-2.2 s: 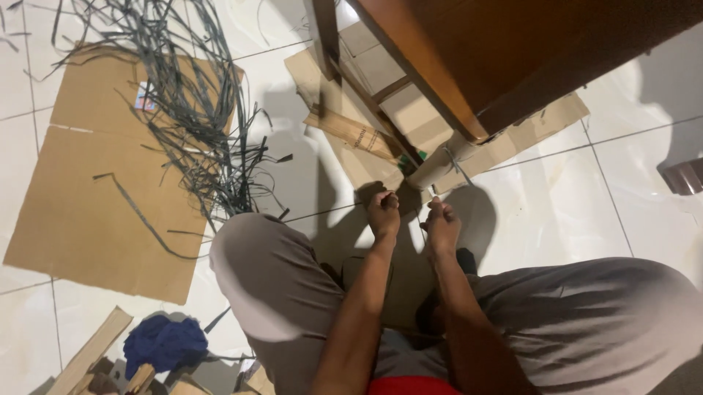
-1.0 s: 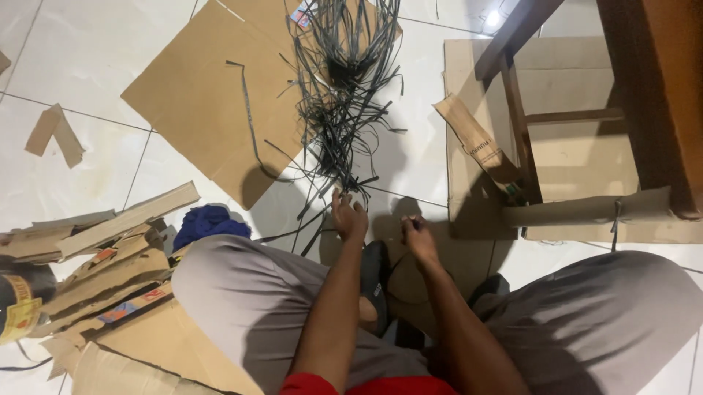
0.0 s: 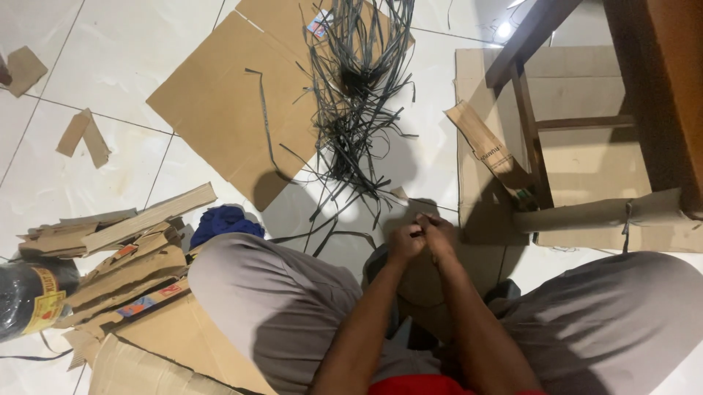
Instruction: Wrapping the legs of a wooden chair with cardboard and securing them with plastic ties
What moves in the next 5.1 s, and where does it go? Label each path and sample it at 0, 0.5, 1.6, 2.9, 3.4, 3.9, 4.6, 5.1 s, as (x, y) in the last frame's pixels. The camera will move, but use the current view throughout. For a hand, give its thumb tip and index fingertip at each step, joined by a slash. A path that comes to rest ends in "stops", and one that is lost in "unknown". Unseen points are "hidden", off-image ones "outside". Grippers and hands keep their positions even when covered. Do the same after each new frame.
black plastic tie strip: (411, 222) (410, 221) (445, 200) (568, 217) (554, 230) (543, 230) (537, 230) (549, 222)
small dark cutter: (429, 221) (432, 231) hidden hidden hidden (529, 248) (555, 240) (552, 237)
left hand: (422, 236)/(422, 230) (397, 200)/(400, 199) (436, 183)/(441, 184) (557, 200)/(550, 202) (543, 221)/(542, 218) (548, 234)/(541, 228) (527, 236)/(529, 231) (537, 219)/(548, 218)
right hand: (417, 218)/(421, 220) (423, 233)/(425, 234) (456, 206)/(454, 215) (600, 233)/(593, 226) (588, 245)/(583, 243) (528, 245)/(530, 242) (555, 227)/(552, 229) (551, 228)/(554, 226)

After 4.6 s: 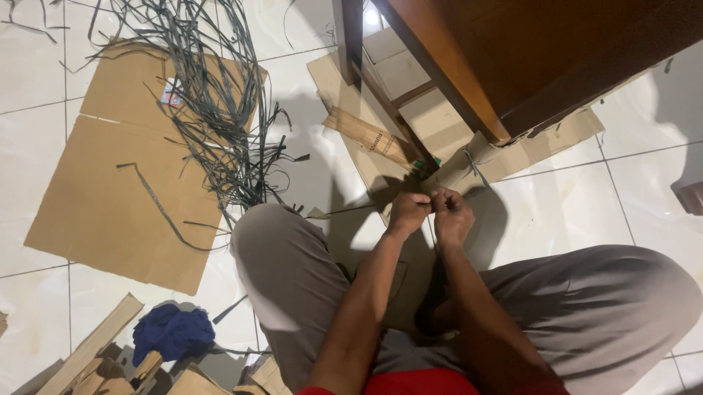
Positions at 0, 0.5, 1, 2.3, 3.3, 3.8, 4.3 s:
black plastic tie strip: (432, 199) (432, 190) (435, 190) (438, 187) (439, 190) (437, 190) (443, 187)
left hand: (431, 206)/(431, 200) (424, 191)/(432, 186) (430, 194)/(433, 191) (434, 181)/(434, 183) (433, 197)/(439, 185) (432, 190)/(431, 188) (426, 181)/(429, 181)
right hand: (438, 192)/(438, 194) (435, 194)/(436, 192) (440, 201)/(438, 188) (440, 189)/(439, 192) (441, 195)/(441, 193) (442, 197)/(447, 194) (455, 189)/(459, 192)

